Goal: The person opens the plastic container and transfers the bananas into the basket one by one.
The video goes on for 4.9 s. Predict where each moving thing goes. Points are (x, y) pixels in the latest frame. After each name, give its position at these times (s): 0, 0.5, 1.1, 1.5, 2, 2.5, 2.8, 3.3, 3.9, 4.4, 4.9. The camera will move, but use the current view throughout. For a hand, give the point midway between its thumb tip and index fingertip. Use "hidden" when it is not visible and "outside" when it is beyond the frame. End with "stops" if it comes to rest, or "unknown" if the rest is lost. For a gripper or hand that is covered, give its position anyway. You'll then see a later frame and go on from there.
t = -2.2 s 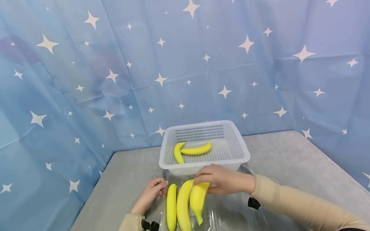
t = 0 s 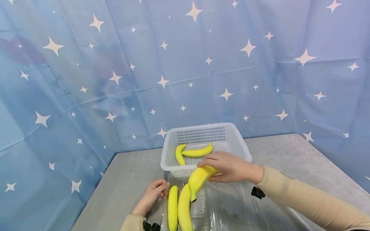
yellow banana: (200, 176) (201, 174) (201, 168) (202, 164) (204, 160) (205, 155) (204, 154) (205, 153) stops
right hand: (208, 174) (208, 171) (208, 167) (209, 164) (211, 161) (212, 155) (211, 155) (212, 153) stops

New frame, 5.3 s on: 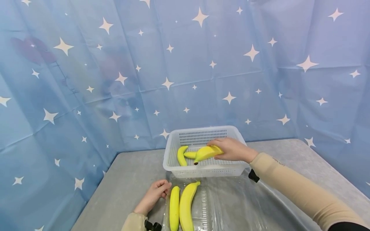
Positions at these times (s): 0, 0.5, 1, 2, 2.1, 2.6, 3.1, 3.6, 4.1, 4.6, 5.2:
yellow banana: (208, 152) (209, 152) (210, 152) (212, 156) (212, 156) (213, 159) (215, 161) stops
right hand: (215, 153) (216, 153) (218, 154) (219, 158) (219, 158) (219, 160) (219, 162) (221, 162) (219, 161) (218, 152) (203, 167)

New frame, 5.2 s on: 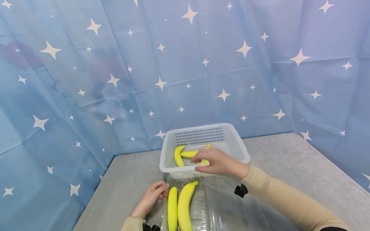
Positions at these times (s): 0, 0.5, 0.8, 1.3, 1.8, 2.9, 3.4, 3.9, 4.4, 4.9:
right hand: (198, 167) (189, 198) (190, 205) (190, 208) (190, 209) stops

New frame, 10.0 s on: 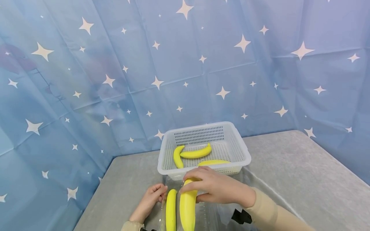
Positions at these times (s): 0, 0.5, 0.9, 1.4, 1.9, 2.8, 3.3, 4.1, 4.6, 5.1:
yellow banana: (188, 201) (190, 195) (193, 187) (196, 179) (198, 172) (196, 161) (195, 156) (192, 149) (193, 146) (193, 144)
right hand: (192, 198) (195, 191) (198, 183) (202, 177) (204, 171) (203, 160) (201, 157) (200, 149) (200, 146) (201, 144)

